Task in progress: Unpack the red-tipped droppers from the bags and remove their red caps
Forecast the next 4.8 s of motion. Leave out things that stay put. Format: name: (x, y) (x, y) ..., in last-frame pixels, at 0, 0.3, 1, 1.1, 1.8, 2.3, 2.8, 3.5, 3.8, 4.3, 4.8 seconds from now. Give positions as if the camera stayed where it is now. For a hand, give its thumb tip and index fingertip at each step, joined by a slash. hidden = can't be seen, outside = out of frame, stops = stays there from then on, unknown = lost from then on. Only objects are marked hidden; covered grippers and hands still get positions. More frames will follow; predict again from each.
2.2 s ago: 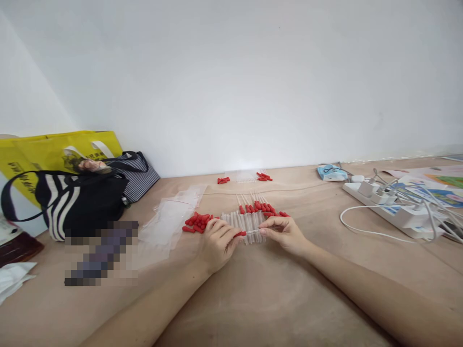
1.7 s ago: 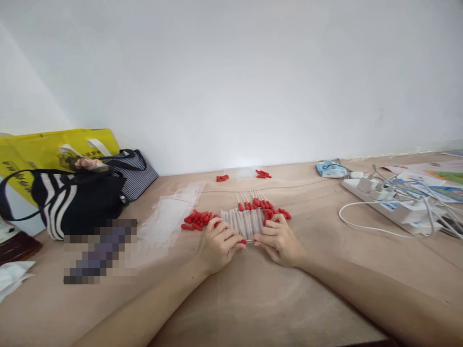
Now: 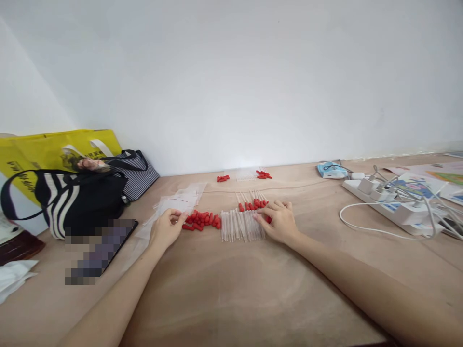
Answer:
clear dropper tube: hidden (265, 198) (267, 186) (268, 184) (252, 231) (248, 235) (248, 235) (228, 225) (232, 206) (241, 211) (243, 220)
red dropper cap: hidden (270, 206) (274, 199) (274, 198) (261, 229) (255, 234) (256, 234) (267, 221) (280, 192) (278, 196) hidden
left hand: (186, 213)/(181, 218) (182, 212)/(180, 217) (188, 214)/(184, 210) (190, 213)/(185, 208) (251, 230)/(254, 226) (247, 232)/(248, 233) (246, 233)/(247, 236) (231, 226)/(234, 227) (229, 211)/(234, 212) (241, 217)/(245, 214) (242, 219)/(245, 213)
right hand: (256, 215)/(258, 215) (275, 200)/(274, 202) unknown

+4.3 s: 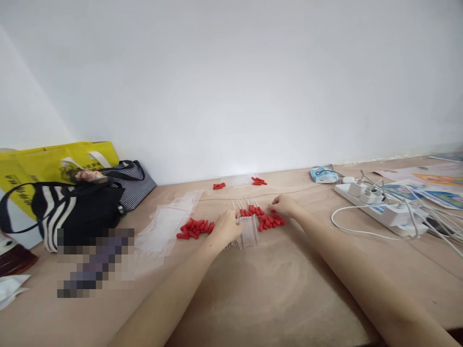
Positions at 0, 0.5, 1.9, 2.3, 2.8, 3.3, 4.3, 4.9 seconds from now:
clear dropper tube: hidden hidden (267, 194) (280, 202) (254, 238) (253, 243) (257, 240) (254, 221)
red dropper cap: hidden hidden (268, 203) (275, 216) (243, 240) (246, 244) (230, 247) (208, 220)
left hand: (237, 224)/(241, 221) (238, 226)/(241, 220) (266, 246)/(255, 216) (256, 247)/(254, 230) (244, 243)/(245, 242) (246, 246)/(249, 242) (226, 246)/(233, 247) (203, 226)/(204, 217)
right hand: (270, 209)/(272, 211) (267, 207)/(272, 214) (266, 193)/(267, 201) (276, 209)/(276, 201) (262, 237)/(261, 239) (255, 245)/(249, 242) (264, 242)/(259, 240) (257, 218)/(254, 222)

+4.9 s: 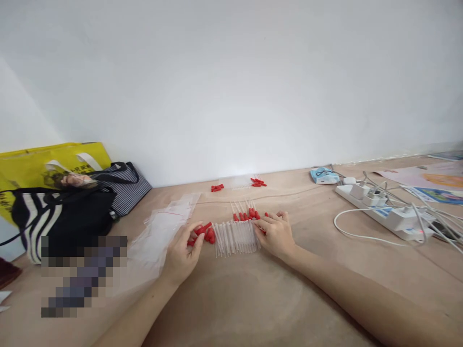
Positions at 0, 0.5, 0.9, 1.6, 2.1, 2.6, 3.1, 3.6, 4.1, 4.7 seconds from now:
clear dropper tube: (255, 227) (252, 235) (252, 236) hidden hidden hidden hidden hidden hidden hidden
red dropper cap: (206, 227) (181, 222) (177, 230) hidden hidden hidden hidden hidden hidden hidden
clear dropper tube: hidden (234, 208) (234, 208) (234, 208) (251, 201) (240, 241) (241, 249) (241, 256) (249, 236) (251, 233)
red dropper cap: hidden (235, 217) (235, 217) (235, 217) (247, 208) (226, 245) (230, 251) (234, 257) (215, 243) (172, 234)
left hand: (201, 234)/(202, 224) (180, 227)/(175, 222) (175, 228)/(176, 231) (229, 219)/(227, 222) (250, 208)/(245, 212) (226, 248)/(224, 247) (233, 255)/(236, 247) (234, 259)/(236, 262) (212, 246)/(219, 238) (171, 231)/(168, 231)
right hand: (258, 223)/(254, 227) (246, 244)/(251, 233) (250, 239)/(253, 231) (274, 223)/(275, 231) (274, 221)/(275, 230) (253, 254)/(246, 237) (245, 250)/(241, 248) (248, 254)/(245, 255) (258, 239)/(252, 237) (252, 230)/(251, 231)

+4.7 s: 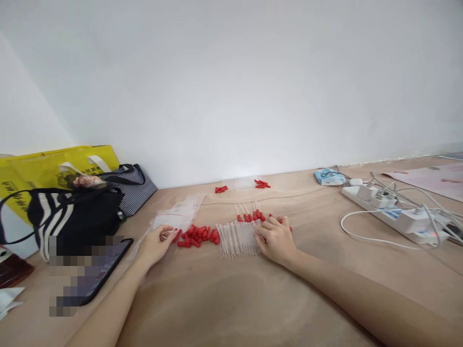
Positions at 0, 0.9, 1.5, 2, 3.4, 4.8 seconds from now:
clear dropper tube: (237, 209) (237, 209) (237, 208) (231, 196) (252, 250) (242, 238)
red dropper cap: (239, 219) (239, 219) (241, 218) hidden (233, 252) (178, 229)
left hand: (177, 231)/(173, 231) (179, 228)/(179, 228) (241, 215)/(237, 219) (234, 203)/(232, 206) (230, 251)/(233, 254) (179, 225)/(179, 226)
right hand: (256, 231)/(255, 232) (250, 244)/(253, 233) (270, 243)/(268, 245) (270, 239)/(268, 241) (263, 249)/(261, 250) (232, 241)/(241, 237)

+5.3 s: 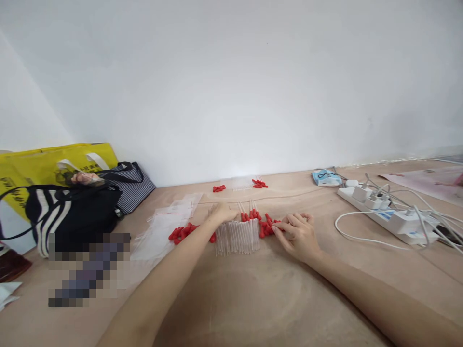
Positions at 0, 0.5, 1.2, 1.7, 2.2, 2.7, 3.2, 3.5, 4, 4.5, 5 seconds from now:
clear dropper tube: (240, 207) (239, 204) (241, 246) (242, 254) (253, 243) (246, 230) (231, 237) (231, 237) hidden hidden hidden
red dropper cap: (243, 217) (238, 229) (230, 249) (236, 256) (218, 251) (170, 219) (171, 232) (171, 233) hidden hidden hidden
clear dropper tube: hidden hidden hidden (244, 208) (244, 208) (244, 208) (244, 208) (244, 208) (244, 208) (246, 207) (239, 242)
red dropper cap: hidden hidden hidden (246, 216) (246, 216) (246, 216) (246, 216) (246, 216) (246, 216) (236, 229) (223, 245)
left hand: (235, 214)/(232, 218) (236, 206)/(235, 208) (228, 251)/(229, 252) (234, 256)/(234, 259) (218, 253)/(224, 256) (171, 222)/(169, 214) (171, 226)/(172, 229) (169, 226)/(170, 228) (229, 216)/(228, 221) (247, 210)/(246, 213) (225, 245)/(225, 245)
right hand: (276, 228)/(274, 230) (275, 229)/(271, 230) (245, 249)/(240, 239) (250, 255)/(247, 254) (262, 248)/(259, 248) (250, 232)/(246, 232) (224, 236)/(228, 237) (221, 241)/(230, 237) (272, 234)/(273, 239) (272, 236)/(274, 243) (256, 246)/(251, 230)

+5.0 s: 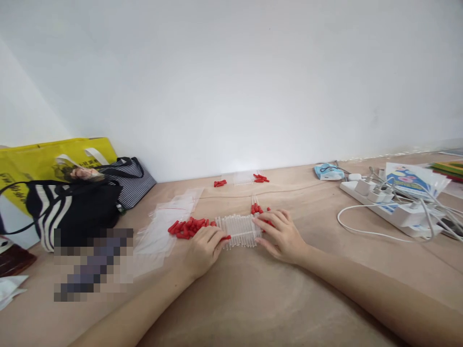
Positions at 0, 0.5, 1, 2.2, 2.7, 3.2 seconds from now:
clear dropper tube: (242, 235) (243, 244) (256, 236) (255, 230) hidden hidden
red dropper cap: (226, 238) (233, 244) (217, 243) (169, 226) hidden hidden
left hand: (228, 239)/(228, 238) (235, 247)/(238, 240) (222, 244)/(225, 245) (166, 219)/(168, 222) (240, 211)/(240, 213) (254, 207)/(253, 210)
right hand: (259, 239)/(253, 224) (249, 245)/(247, 244) (265, 240)/(262, 241) (251, 237)/(254, 225) (267, 232)/(271, 239) (266, 232)/(269, 239)

